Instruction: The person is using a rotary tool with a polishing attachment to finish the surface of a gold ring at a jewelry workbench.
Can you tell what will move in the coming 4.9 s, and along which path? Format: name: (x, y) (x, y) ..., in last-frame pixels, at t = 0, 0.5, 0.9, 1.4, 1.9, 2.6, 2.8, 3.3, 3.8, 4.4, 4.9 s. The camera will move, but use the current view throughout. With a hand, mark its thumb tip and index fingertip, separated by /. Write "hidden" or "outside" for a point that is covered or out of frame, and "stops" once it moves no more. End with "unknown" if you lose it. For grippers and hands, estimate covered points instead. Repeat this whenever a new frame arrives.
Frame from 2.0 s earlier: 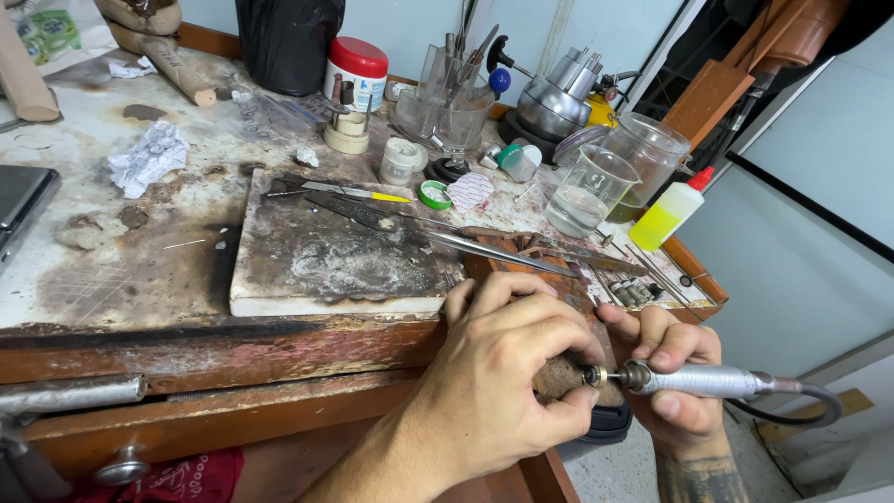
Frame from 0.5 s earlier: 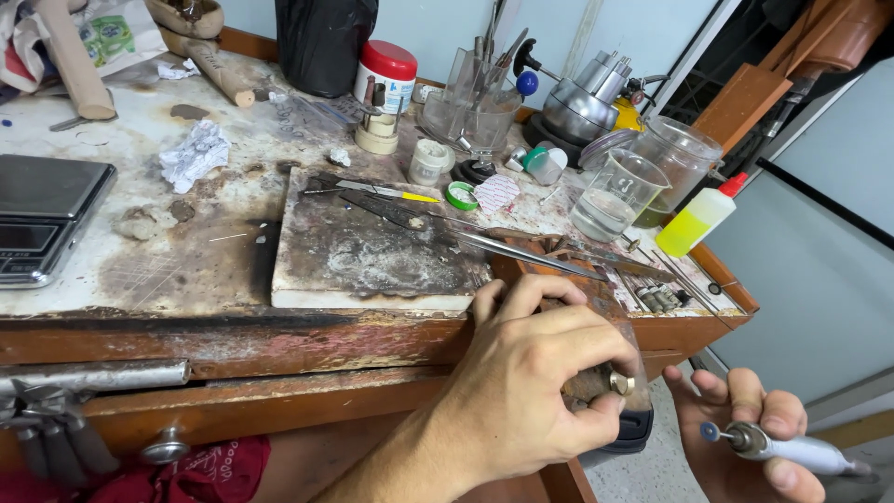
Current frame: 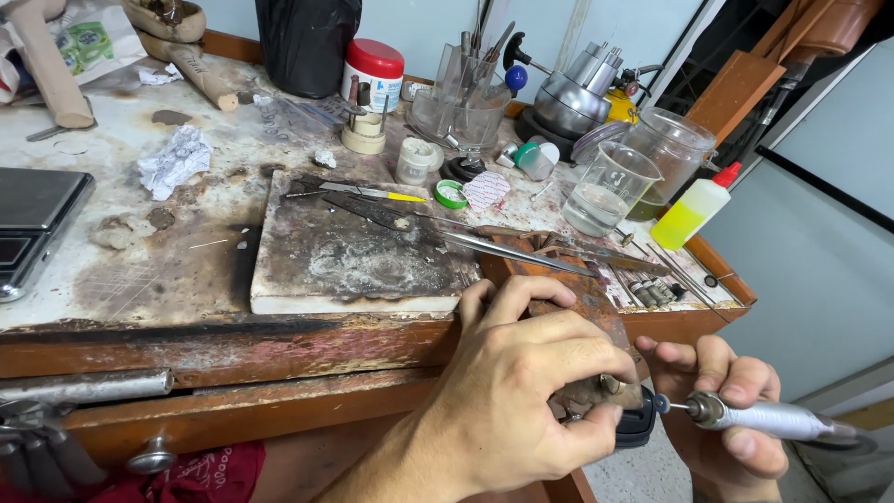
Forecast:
silver rotary tool handpiece: (757, 416) (726, 396) (720, 401) (723, 396) (717, 396) (721, 393) (732, 395) (722, 393) stops
right hand: (733, 439)/(731, 405) (692, 419)/(691, 381) (690, 424)/(690, 385) (689, 419)/(690, 381) (685, 420)/(686, 381) (688, 419)/(689, 380) (701, 418)/(700, 382) (690, 416)/(691, 377) stops

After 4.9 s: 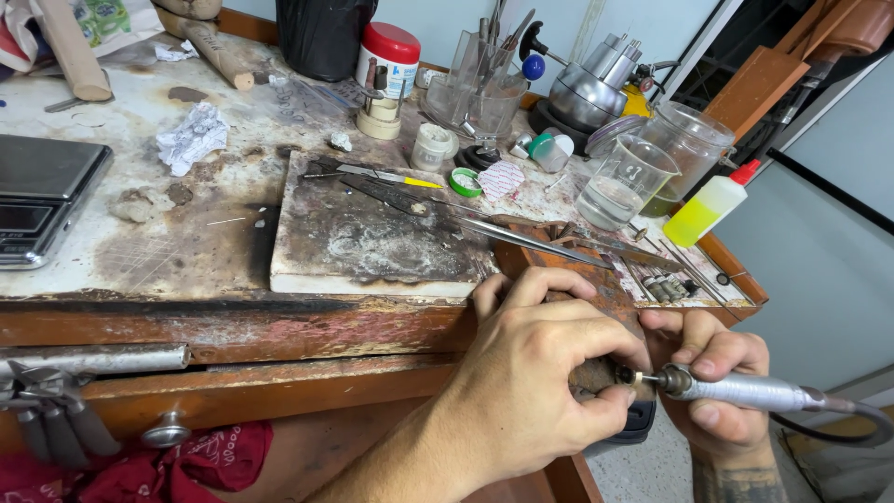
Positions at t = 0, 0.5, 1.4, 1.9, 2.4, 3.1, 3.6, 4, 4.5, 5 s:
right hand: (700, 411)/(704, 374) (702, 406)/(706, 370) (694, 407)/(701, 367) (694, 407)/(701, 368) (695, 408)/(700, 368) (695, 407)/(700, 367) (699, 402)/(702, 364) (717, 403)/(721, 367) (703, 405)/(707, 370) (699, 405)/(702, 368)

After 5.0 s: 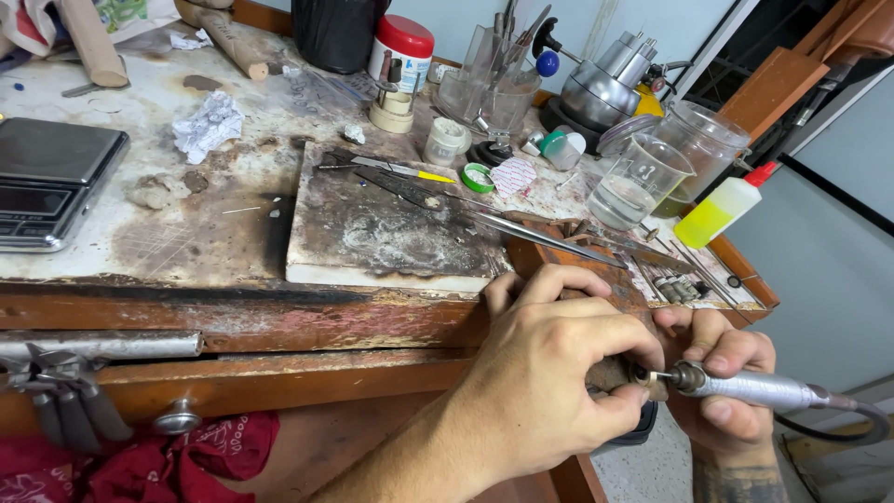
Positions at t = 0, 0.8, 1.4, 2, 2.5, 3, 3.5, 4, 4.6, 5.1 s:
right hand: (708, 408)/(712, 371) (708, 411)/(713, 373) (724, 417)/(730, 380) (708, 413)/(712, 377) (709, 414)/(712, 376) (717, 413)/(721, 377) (709, 408)/(716, 371) (706, 411)/(714, 373) (724, 410)/(728, 374) (707, 411)/(714, 374)

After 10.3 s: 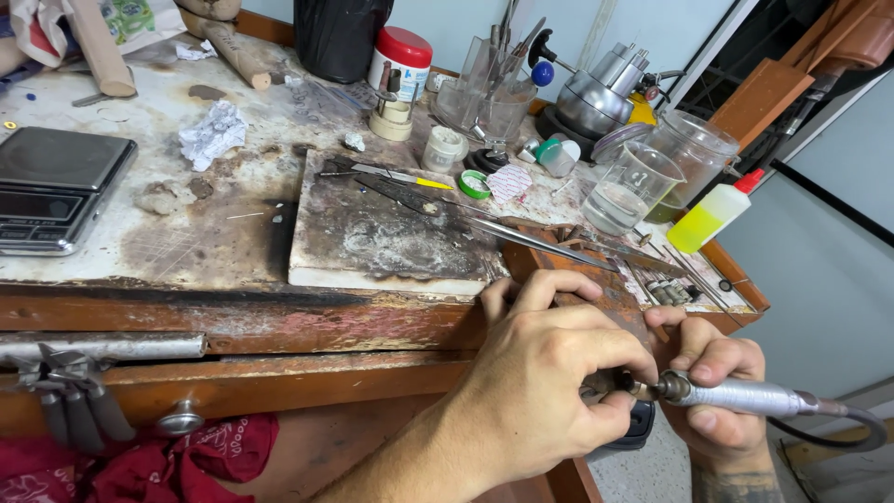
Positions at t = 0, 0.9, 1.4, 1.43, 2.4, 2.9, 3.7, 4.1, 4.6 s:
silver rotary tool handpiece: (732, 395) (733, 392) (735, 391) (736, 392) (746, 393) (734, 390) (734, 392) (751, 395) (730, 393)
right hand: (701, 417)/(705, 379) (702, 414)/(707, 377) (701, 415)/(707, 378) (704, 415)/(709, 377) (714, 416)/(717, 380) (700, 414)/(704, 376) (701, 418)/(704, 379) (719, 419)/(722, 384) (700, 415)/(706, 376)

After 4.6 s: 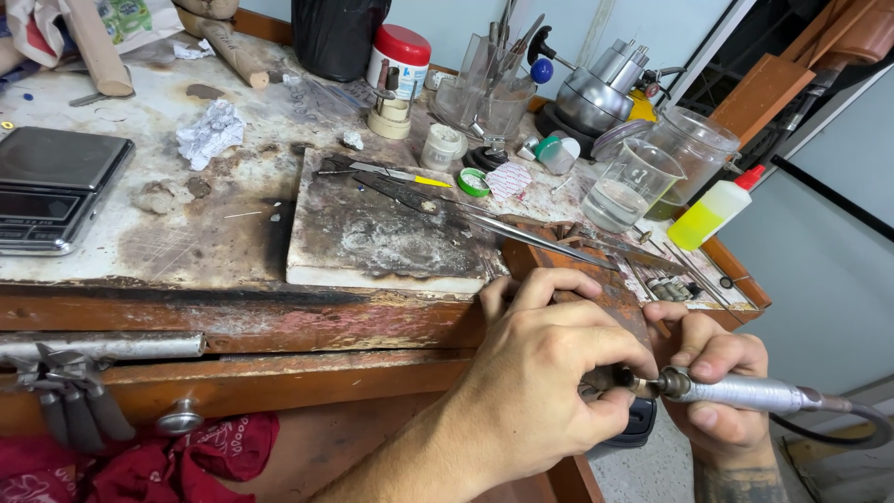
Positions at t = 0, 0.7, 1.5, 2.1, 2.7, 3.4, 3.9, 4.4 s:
left hand: (627, 393)/(646, 374) (624, 397)/(668, 330) (635, 394)/(645, 369) stops
right hand: (700, 414)/(706, 375) (724, 423)/(725, 387) (704, 413)/(708, 376) (702, 412)/(707, 375) (703, 412)/(707, 375) (702, 414)/(707, 376) stops

